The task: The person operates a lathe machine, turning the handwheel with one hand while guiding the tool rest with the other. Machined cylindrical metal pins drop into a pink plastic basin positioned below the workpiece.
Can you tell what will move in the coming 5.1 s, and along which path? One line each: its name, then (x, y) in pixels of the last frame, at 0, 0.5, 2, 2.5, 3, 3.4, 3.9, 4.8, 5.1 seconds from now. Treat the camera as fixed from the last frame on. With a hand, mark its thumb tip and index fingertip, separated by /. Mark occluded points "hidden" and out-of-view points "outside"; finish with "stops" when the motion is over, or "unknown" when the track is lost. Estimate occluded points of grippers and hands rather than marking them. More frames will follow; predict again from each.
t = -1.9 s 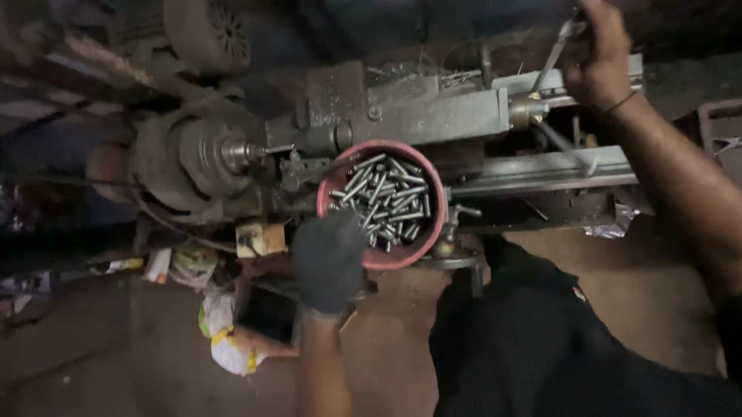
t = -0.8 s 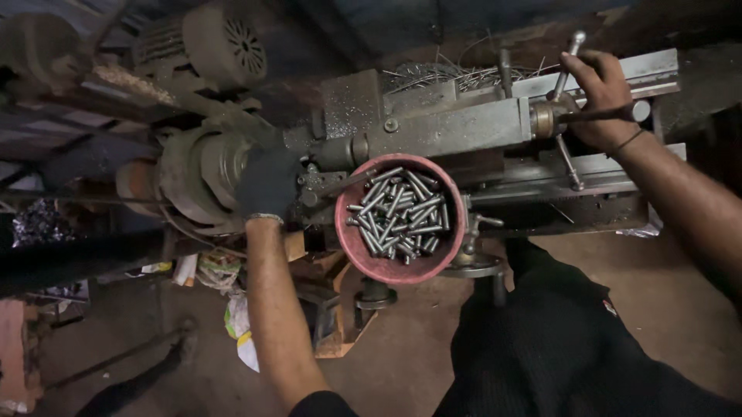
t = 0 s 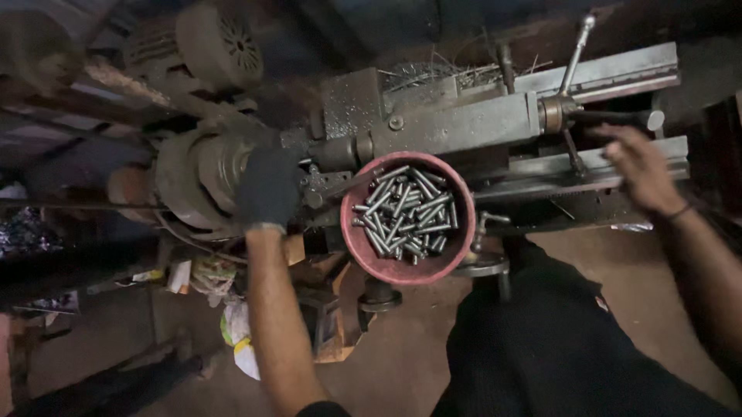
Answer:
steel pin: hidden hidden hidden hidden (271, 174) hidden hidden (299, 162) (299, 162)
left hand: (295, 169)/(299, 159) (392, 314)/(399, 296) (343, 292)/(336, 290) (415, 224)/(418, 217) (279, 181)/(272, 177) (289, 168)/(293, 165) (288, 160)/(289, 158) (382, 302)/(367, 289) (398, 301)/(365, 295)
right hand: (613, 149)/(600, 139) (576, 143)/(563, 160) (604, 14)/outside (568, 90)/(573, 56) (555, 129)/(557, 95) (557, 127)/(557, 94) (619, 131)/(610, 137) (567, 146)/(560, 162) (562, 147)/(563, 163)

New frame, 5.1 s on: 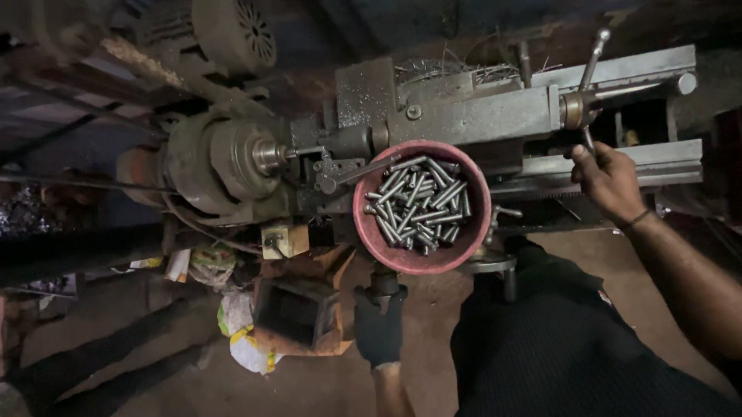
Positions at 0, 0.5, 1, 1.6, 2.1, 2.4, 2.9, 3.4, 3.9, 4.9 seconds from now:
spoked tailstock handwheel: (581, 110) (579, 112) (576, 110) (563, 116) (569, 113) (572, 115) (575, 114) (575, 114) (574, 113) (579, 102)
steel pin: hidden hidden hidden hidden hidden (301, 132) (317, 149) (317, 150) (307, 148) (307, 148)
left hand: (401, 297)/(367, 289) (383, 302)/(371, 296) (371, 242)/(370, 225) (407, 207)/(419, 191) (417, 215)/(427, 195) (306, 145)/(298, 133) (299, 151)/(304, 143) (300, 155)/(305, 153) (307, 217)/(296, 210) (388, 293)/(368, 281)
right hand: (576, 148)/(575, 165) (563, 148)/(578, 154) (606, 63)/(642, 12) (570, 113)/(582, 75) (571, 117)/(577, 78) (573, 117)/(581, 81) (568, 112)/(579, 78) (607, 137)/(602, 154) (578, 138)/(575, 148) (582, 137)/(573, 150)

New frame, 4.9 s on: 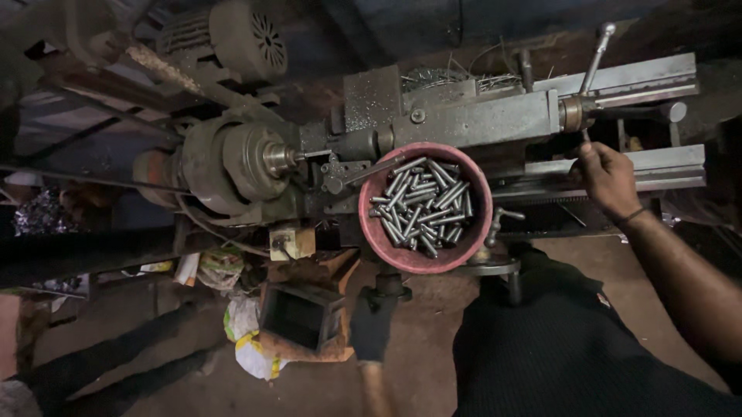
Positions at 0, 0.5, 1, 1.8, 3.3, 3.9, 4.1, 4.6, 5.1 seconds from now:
spoked tailstock handwheel: (581, 112) (578, 119) (572, 119) (557, 124) (563, 127) (568, 126) (566, 125) (571, 120) (580, 115)
left hand: (392, 299)/(372, 287) (399, 296)/(378, 290) (346, 274)/(333, 267) (423, 200)/(424, 176) (306, 161)/(316, 148) (309, 160)/(317, 150) (305, 184)/(296, 176) (388, 315)/(381, 301) (384, 302)/(364, 289)
right hand: (584, 146)/(575, 159) (564, 153)/(573, 158) (642, 26)/outside (558, 112)/(563, 94) (559, 126)/(569, 85) (633, 137)/(616, 165) (590, 151)/(585, 158) (586, 146)/(578, 166) (596, 144)/(579, 165)

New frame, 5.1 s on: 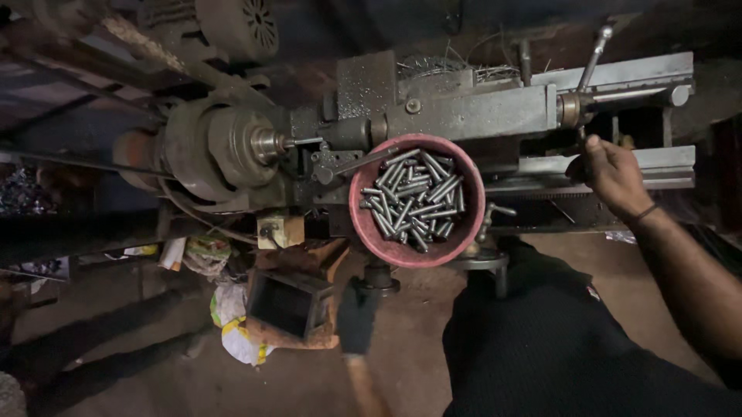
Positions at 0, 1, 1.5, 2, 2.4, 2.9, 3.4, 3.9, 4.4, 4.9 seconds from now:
steel pin: hidden hidden hidden (344, 191) (298, 131) (304, 137) stops
left hand: (374, 292)/(354, 278) (338, 274)/(334, 263) (394, 191)/(392, 168) (337, 181)/(334, 168) (296, 136)/(293, 132) (296, 148)/(303, 146) (302, 150)/(299, 139) (374, 307)/(371, 295) (367, 288)/(362, 278) (383, 279)/(358, 276)
right hand: (592, 139)/(573, 160) (648, 8)/outside (603, 73)/(626, 37) (588, 84)/(603, 50) (587, 85)/(604, 49) (575, 104)/(581, 65) (602, 153)/(592, 145) (580, 145)/(564, 162) (583, 142)/(573, 161) (570, 154)/(586, 171)

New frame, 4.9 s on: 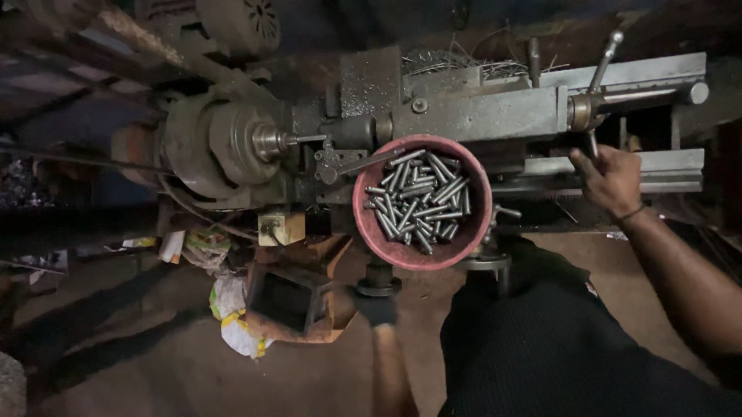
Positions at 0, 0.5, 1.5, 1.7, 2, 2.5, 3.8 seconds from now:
spoked tailstock handwheel: (589, 111) (581, 115) (573, 115) (571, 118) (570, 122) (574, 117) (582, 110)
steel pin: hidden hidden (287, 139) (300, 140) (315, 142) (307, 139) (307, 139)
left hand: (383, 276)/(357, 273) (335, 270)/(329, 269) (297, 149)/(291, 139) (303, 138)/(304, 135) (301, 146)/(313, 135) (297, 188)/(288, 178) (367, 275)/(358, 270)
right hand: (574, 155)/(590, 172) (631, 39)/(668, 2) (589, 88)/(600, 56) (589, 116)/(582, 84) (580, 150)/(583, 151) (594, 149)/(577, 182) (576, 167)/(589, 186)

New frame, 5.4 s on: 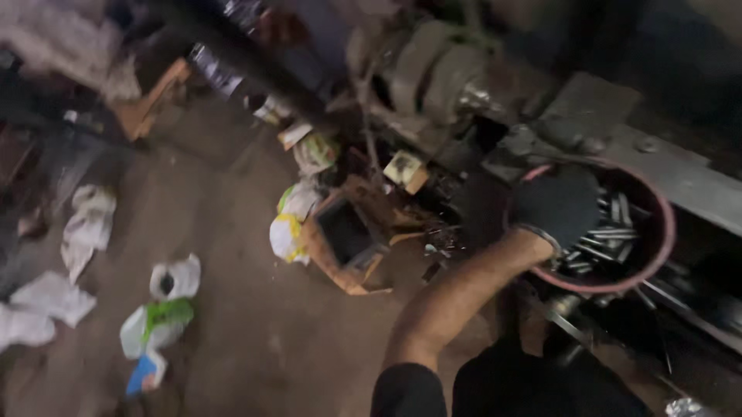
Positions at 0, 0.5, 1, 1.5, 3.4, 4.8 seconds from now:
steel pin: hidden (529, 172) (509, 105) (515, 118) (512, 112) (512, 112)
left hand: (585, 198)/(578, 193) (552, 183)/(558, 182) (508, 107)/(519, 98) (498, 112)/(498, 108) (459, 267)/(461, 275) (411, 225)/(401, 217)

